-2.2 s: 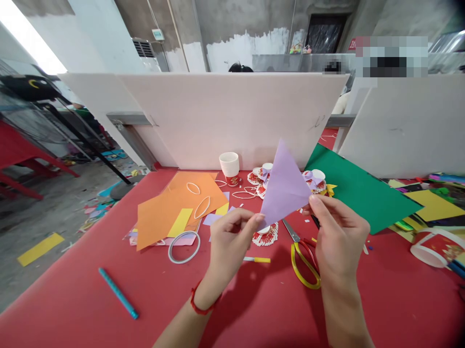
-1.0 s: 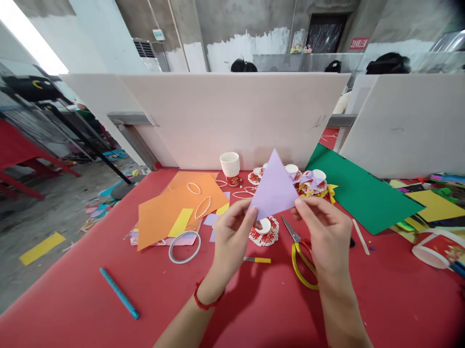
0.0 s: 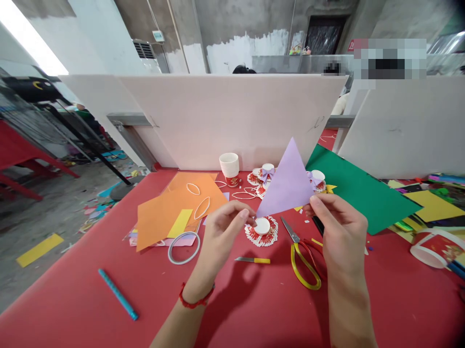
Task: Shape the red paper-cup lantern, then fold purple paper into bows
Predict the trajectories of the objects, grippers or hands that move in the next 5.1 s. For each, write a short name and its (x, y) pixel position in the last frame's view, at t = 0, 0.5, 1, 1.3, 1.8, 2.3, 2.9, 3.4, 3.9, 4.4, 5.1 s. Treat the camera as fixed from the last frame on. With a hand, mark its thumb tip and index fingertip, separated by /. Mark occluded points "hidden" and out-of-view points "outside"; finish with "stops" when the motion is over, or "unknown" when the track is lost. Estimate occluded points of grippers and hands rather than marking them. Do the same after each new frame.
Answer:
purple paper square: (289, 184) (245, 214) (273, 219) (269, 222) (269, 214) (269, 200) (254, 226) (255, 211) (257, 204) (242, 206) (241, 208)
left hand: (251, 208)/(253, 220) (261, 208)/(260, 199) (257, 220)/(261, 211) (258, 214)/(258, 207) (253, 240)/(255, 220) (242, 208)/(215, 199) (218, 201)/(222, 197) (247, 206)/(242, 220) (239, 196)/(244, 207) (257, 211)/(252, 218) (239, 194)/(244, 210)
right hand: (309, 196)/(308, 200) (256, 228)/(261, 241) (307, 200)/(308, 205) (296, 229)/(264, 218) (288, 218)/(279, 221) (276, 210)/(298, 212) (284, 215)/(278, 219) (272, 221)/(263, 227) (268, 214)/(279, 229) (263, 219)/(263, 224) (251, 244)/(246, 222)

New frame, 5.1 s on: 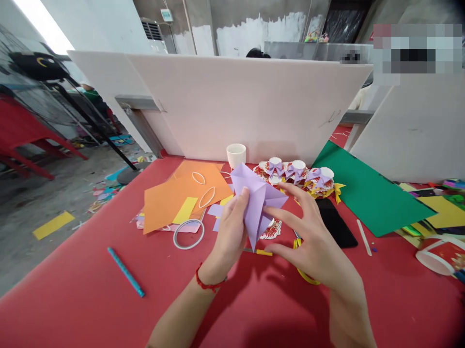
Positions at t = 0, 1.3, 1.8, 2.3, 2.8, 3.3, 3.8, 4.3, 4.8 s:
purple paper square: (256, 199) (261, 202) (295, 238) (294, 239) (292, 240) (286, 247) (286, 245) (279, 242) (281, 235)
left hand: (256, 184)/(258, 202) (262, 201)/(268, 204) (291, 226)/(301, 238) (291, 224)/(298, 225) (292, 226)/(300, 227) (280, 224)/(290, 234) (282, 224)/(292, 235) (264, 222)/(276, 216) (269, 207)/(273, 220)
right hand: (264, 237)/(261, 214) (271, 215)/(272, 222) (300, 213)/(298, 213) (300, 215)/(294, 213) (301, 217)/(296, 213) (295, 222)/(297, 223) (297, 226)/(298, 226) (290, 224)/(292, 229) (305, 213)/(307, 218)

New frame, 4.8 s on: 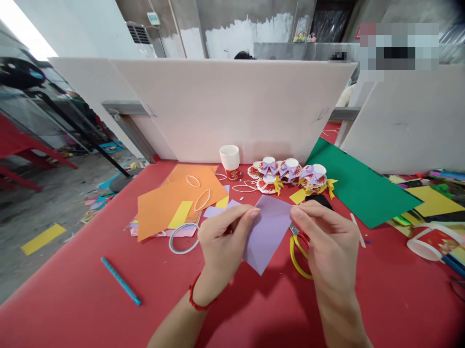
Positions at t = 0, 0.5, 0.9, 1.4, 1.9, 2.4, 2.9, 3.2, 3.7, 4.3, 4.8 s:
purple paper square: (266, 230) (283, 212) (256, 226) (273, 238) (264, 230) (270, 221) (275, 209) (272, 198) (253, 205) (268, 204) (275, 211)
left hand: (254, 205)/(258, 216) (259, 199)/(251, 217) (265, 203)/(260, 216) (278, 222)/(288, 228) (253, 205)/(261, 218) (257, 204)/(259, 212) (259, 204)/(261, 214) (241, 195)/(249, 192) (253, 209)/(258, 210) (258, 200)/(259, 193) (262, 206)/(265, 201)
right hand: (289, 208)/(290, 213) (309, 196)/(311, 198) (275, 269)/(272, 277) (277, 215)/(274, 218) (277, 205)/(274, 210) (293, 196)/(292, 204) (288, 192)/(292, 201) (277, 202)/(283, 217) (260, 212)/(278, 238) (299, 218)/(274, 191) (283, 218)/(281, 224)

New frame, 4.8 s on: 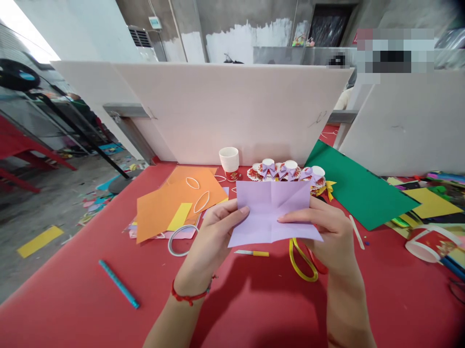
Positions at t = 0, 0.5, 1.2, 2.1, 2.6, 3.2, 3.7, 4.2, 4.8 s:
purple paper square: (273, 213) (274, 198) (278, 237) (276, 243) (271, 240) (262, 241) (264, 243) (263, 245) (273, 227)
left hand: (261, 208)/(264, 203) (271, 240)/(258, 196) (272, 228)/(272, 239) (271, 228)/(268, 238) (259, 215)/(261, 223) (249, 213)/(259, 224) (252, 214)/(256, 232) (250, 216)/(260, 223) (276, 223)/(271, 236)
right hand: (281, 219)/(279, 225) (278, 206)/(283, 205) (273, 216)/(273, 220) (277, 220)/(270, 227) (279, 216)/(274, 224) (281, 214)/(276, 221) (282, 211)/(279, 211) (282, 211)/(280, 217) (296, 204)/(291, 208)

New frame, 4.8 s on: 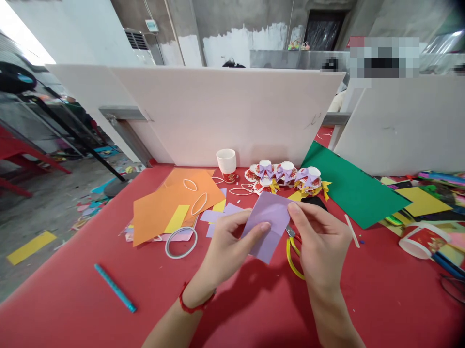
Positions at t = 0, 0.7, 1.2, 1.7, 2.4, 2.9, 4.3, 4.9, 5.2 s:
purple paper square: (267, 225) (273, 223) (280, 214) (264, 213) (261, 205) (263, 211) (258, 199) (249, 207) (258, 212)
left hand: (269, 221)/(265, 234) (262, 217)/(264, 240) (262, 219)/(259, 236) (271, 214)/(270, 198) (272, 216)/(261, 184) (256, 203)/(261, 199) (240, 211)/(248, 202) (249, 209)/(256, 210) (247, 211)/(257, 216)
right hand: (288, 203)/(283, 207) (292, 203)/(289, 204) (305, 199)/(302, 203) (273, 197)/(270, 202) (259, 206)/(263, 195) (276, 198)/(283, 188) (283, 211)/(278, 205) (271, 212)/(260, 213) (264, 213)/(259, 218)

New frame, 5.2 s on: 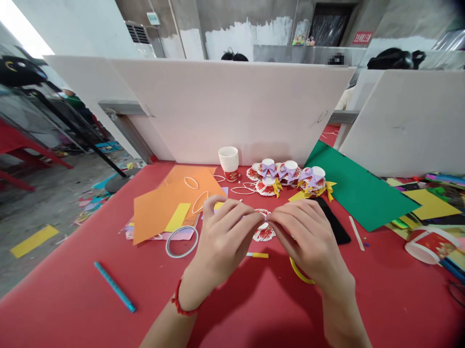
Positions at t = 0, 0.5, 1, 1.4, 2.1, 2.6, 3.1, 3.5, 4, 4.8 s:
purple paper square: (266, 218) (261, 221) (261, 208) (240, 199) (233, 200) (234, 201) (235, 202) (245, 193) (261, 190) (261, 215)
black smartphone: (335, 222) (335, 222) (335, 222) (335, 222) (320, 214) (320, 213) (316, 220) (322, 219) (322, 219) hidden
left hand: (254, 216)/(265, 222) (229, 214)/(234, 222) (213, 199)/(210, 207) (256, 191)/(253, 194) (250, 197)/(246, 196) (252, 198)/(247, 198) (252, 200)/(249, 200) (251, 195)/(249, 206) (256, 194)/(252, 204) (251, 207)/(252, 213)
right hand: (273, 219)/(267, 225) (291, 217)/(290, 225) (303, 211)/(305, 220) (269, 221)/(267, 220) (312, 215)/(333, 203) (314, 216)/(332, 204) (296, 192)/(301, 190) (262, 201)/(264, 212) (276, 196)/(277, 205) (278, 203)/(290, 215)

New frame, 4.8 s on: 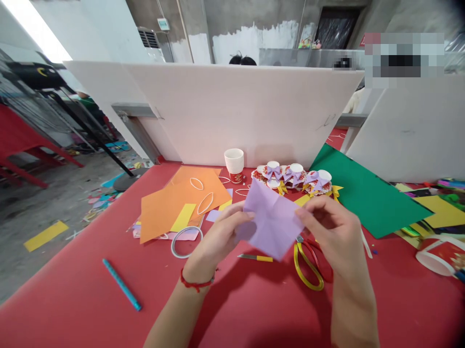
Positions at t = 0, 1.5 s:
purple paper square: (272, 219) (279, 209)
left hand: (262, 211)/(263, 218) (256, 224)/(248, 226)
right hand: (289, 208)/(302, 221) (294, 227)/(297, 231)

